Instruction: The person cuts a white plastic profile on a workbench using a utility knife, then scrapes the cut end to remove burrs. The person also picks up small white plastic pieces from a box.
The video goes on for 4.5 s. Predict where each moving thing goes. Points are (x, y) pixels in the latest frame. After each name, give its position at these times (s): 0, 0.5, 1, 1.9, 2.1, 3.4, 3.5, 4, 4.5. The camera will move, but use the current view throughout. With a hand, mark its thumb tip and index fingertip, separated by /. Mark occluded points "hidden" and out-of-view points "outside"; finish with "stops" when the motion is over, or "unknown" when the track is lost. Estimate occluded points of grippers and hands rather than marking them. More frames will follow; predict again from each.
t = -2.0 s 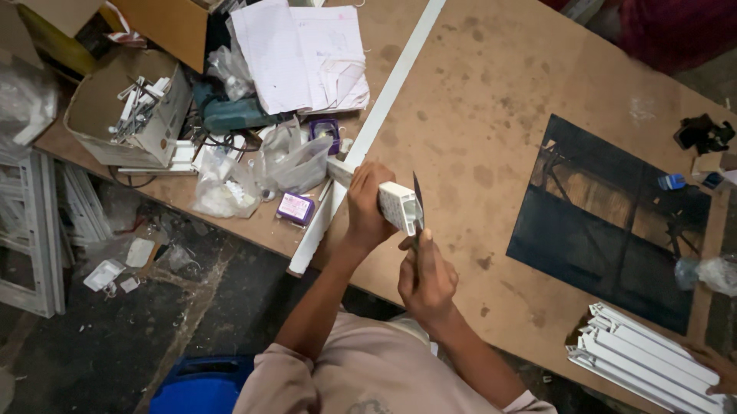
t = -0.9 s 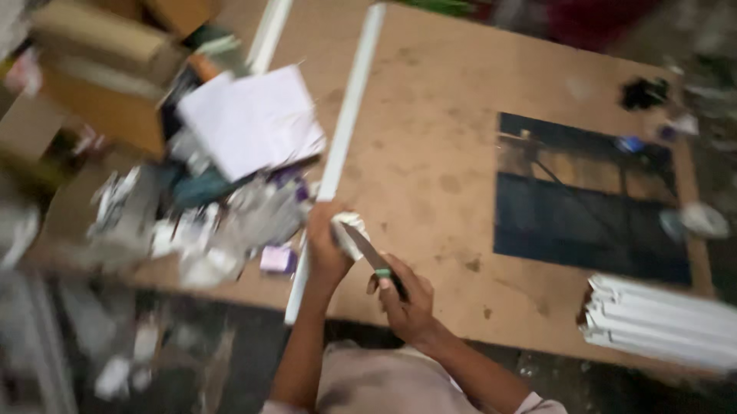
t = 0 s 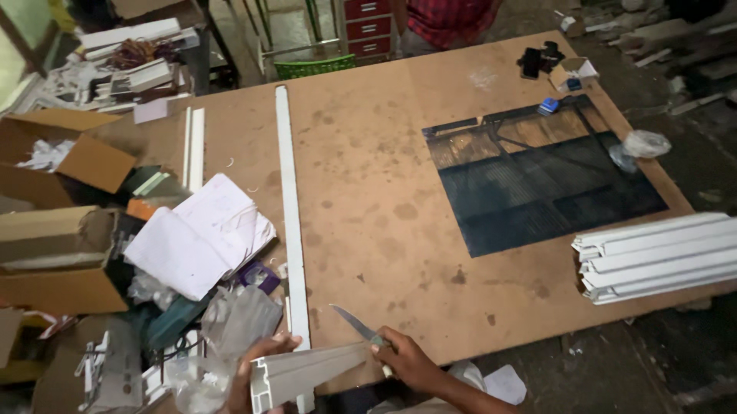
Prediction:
white plastic profile with printed film: (309, 370) (298, 374) (306, 393) (329, 357) (334, 358) (325, 344) (326, 344) (329, 349) (328, 342)
knife with green handle: (371, 336) (351, 345) (350, 359) (365, 362) (361, 362) (353, 347) (343, 351) (338, 359) (341, 352)
left hand: (271, 404)/(258, 359) (259, 374)/(265, 355) outside/(275, 389) (321, 367)/(296, 332) (321, 369)/(299, 334) (299, 356)/(274, 335) (301, 356)/(276, 335) (299, 369)/(278, 339) (298, 362)/(279, 337)
right hand: (374, 348)/(378, 354) (357, 359)/(363, 363) (357, 370)/(343, 363) (363, 368)/(361, 354) (356, 364)/(355, 354) (347, 348)/(347, 343) (342, 349)/(344, 346) (341, 360)/(337, 354) (335, 351)/(334, 346)

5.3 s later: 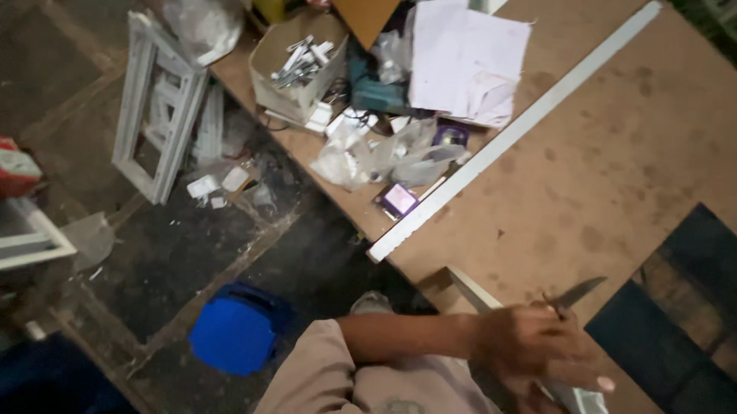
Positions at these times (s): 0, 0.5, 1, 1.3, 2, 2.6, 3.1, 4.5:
white plastic profile with printed film: (524, 339) (478, 344) (503, 238) (481, 199) (469, 142) (453, 95) stops
knife with green handle: (561, 305) (451, 276) (397, 332) (393, 299) (392, 223) (391, 167) (371, 136) (355, 106)
small cardboard box of screws and plastic pieces: (299, 67) (299, 67) (299, 67) (299, 67) (299, 67) outside outside outside
left hand: (558, 396)/(593, 366) (444, 306)/(453, 286) (452, 294)/(440, 269) (454, 239)/(439, 222) (418, 206)/(427, 196) (279, 29)/(281, 40) (300, 59)/(297, 51) (292, 47)/(302, 28)
right hand: (521, 292)/(521, 287) (447, 298)/(450, 290) (388, 327)/(392, 308) (386, 293)/(387, 287) (403, 196)/(414, 193) (397, 189)/(408, 190) (378, 172)/(389, 170) (358, 147)/(370, 141)

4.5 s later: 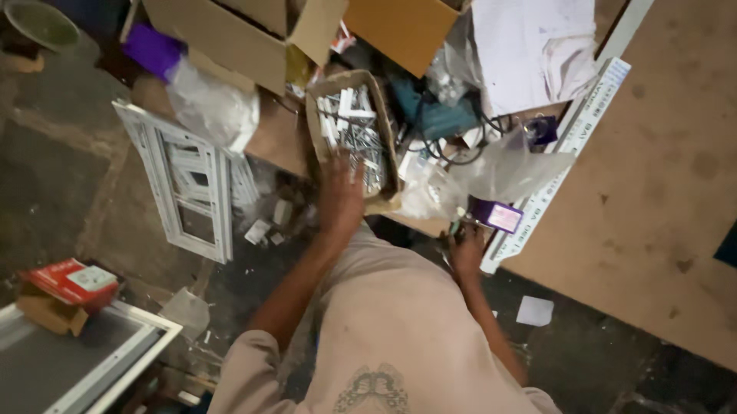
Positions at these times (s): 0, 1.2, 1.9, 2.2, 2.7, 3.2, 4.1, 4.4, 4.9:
knife with green handle: (456, 224) hidden (464, 179) stops
small cardboard box of screws and plastic pieces: (355, 138) (382, 146) (381, 135) (379, 135) (381, 128) (378, 131) (376, 137) stops
left hand: (354, 186)/(356, 161) (371, 203)/(375, 200) (379, 120)/(387, 109) (372, 123)/(374, 115) (363, 161)/(372, 152) (355, 168)/(359, 163) (403, 128)/(409, 103) (397, 116)/(407, 105) (398, 105)/(405, 91)
right hand: (451, 234)/(460, 220) (422, 169)/(455, 164) (406, 175)/(409, 160) (405, 176)/(411, 159) (401, 165)/(421, 144) (395, 171)/(405, 142) (402, 173)/(411, 160) stops

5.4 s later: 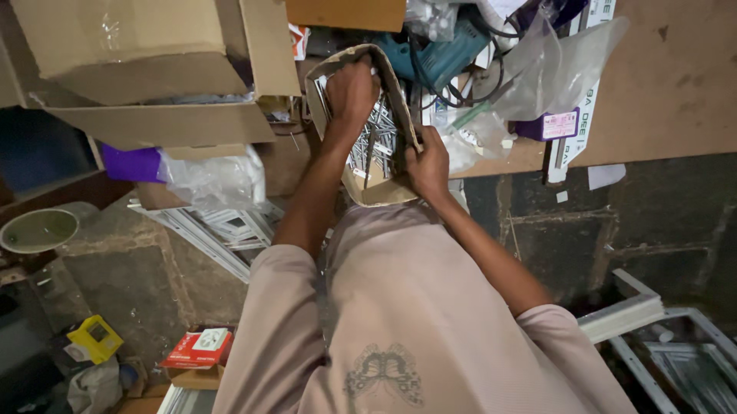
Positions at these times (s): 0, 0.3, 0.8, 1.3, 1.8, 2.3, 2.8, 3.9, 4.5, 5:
small cardboard box of screws and plastic pieces: (365, 127) (366, 126) (356, 115) (356, 115) (356, 115) (372, 111) (468, 129) (363, 135) (350, 121) (350, 121)
short white profile offcut: hidden hidden hidden hidden hidden hidden (374, 150) (286, 159) (273, 161) (273, 161)
small white plastic pieces: hidden hidden (368, 79) (341, 159) hidden hidden hidden hidden hidden hidden
left hand: (373, 76)/(367, 69) (369, 76)/(366, 75) (367, 85)/(365, 87) (341, 153)/(348, 154) (311, 134)/(317, 149) (333, 138)/(324, 151) (362, 178)/(344, 154) (302, 184)/(257, 184) (372, 162)/(371, 156) (378, 159)/(376, 157)
right hand: (411, 150)/(413, 126) (410, 148)/(412, 123) (385, 164)/(377, 139) (370, 134)/(367, 102) (352, 137)/(347, 103) (402, 101)/(410, 102) (507, 114)/(523, 119) (397, 124)/(405, 129) (377, 139)/(376, 126) (374, 123)/(371, 116)

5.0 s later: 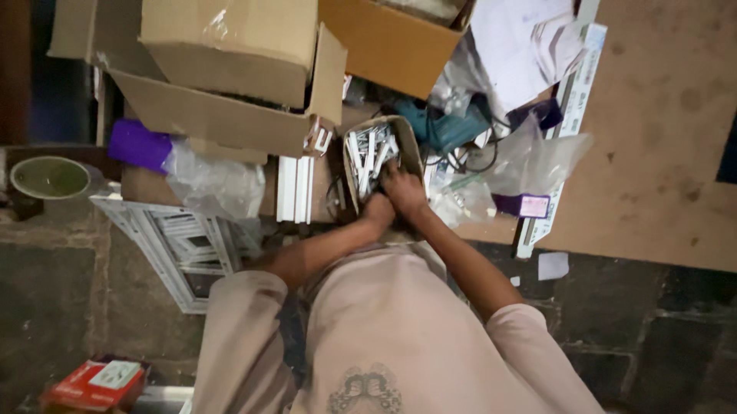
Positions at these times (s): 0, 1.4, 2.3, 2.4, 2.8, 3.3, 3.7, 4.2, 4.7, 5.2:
small white plastic pieces: hidden hidden hidden hidden hidden hidden hidden (384, 224) (397, 226) (410, 228)
left hand: (384, 214)/(382, 212) (382, 190)/(380, 192) (383, 193)/(382, 197) (388, 199)/(385, 199) (356, 172)/(357, 172) (371, 160)/(368, 173) (370, 165)/(370, 166) (373, 172)/(371, 170) (369, 157)/(369, 151) (373, 184)/(379, 178)
right hand: (392, 182)/(390, 176) (397, 202)/(395, 193) (396, 202)/(399, 194) (396, 201)/(399, 193) (395, 189)/(392, 171) (390, 180)/(388, 168) (389, 188)/(387, 177) (382, 224)/(377, 221) (375, 221)/(377, 221) (369, 221)/(374, 225)

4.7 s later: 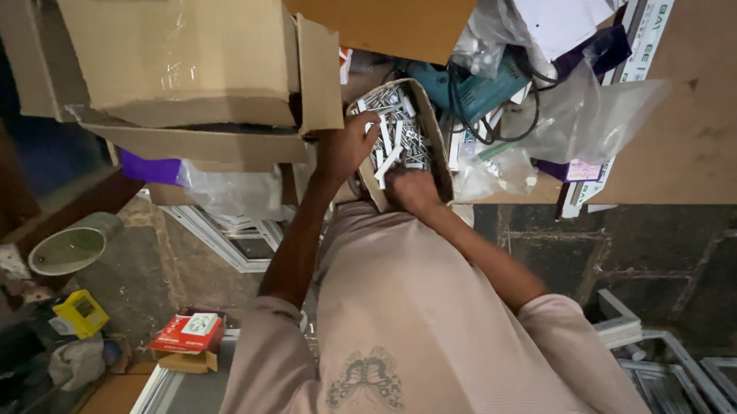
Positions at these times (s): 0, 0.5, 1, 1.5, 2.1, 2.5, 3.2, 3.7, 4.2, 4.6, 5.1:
small white plastic pieces: (417, 193) (432, 194) (447, 196) (480, 206) (483, 198) (484, 201) (483, 195) (480, 196) stops
left hand: (376, 126)/(375, 118) (386, 151)/(392, 143) (380, 150)/(380, 155) (409, 159)/(406, 159) (426, 164)/(421, 165) (423, 162)/(420, 161) (423, 175)/(418, 175) (424, 179)/(424, 173) stops
right hand: (394, 186)/(396, 186) (388, 187)/(393, 190) (446, 201)/(441, 194) (492, 188)/(488, 196) (487, 180)/(482, 195) (493, 185)/(486, 195) (485, 186)/(479, 198) stops

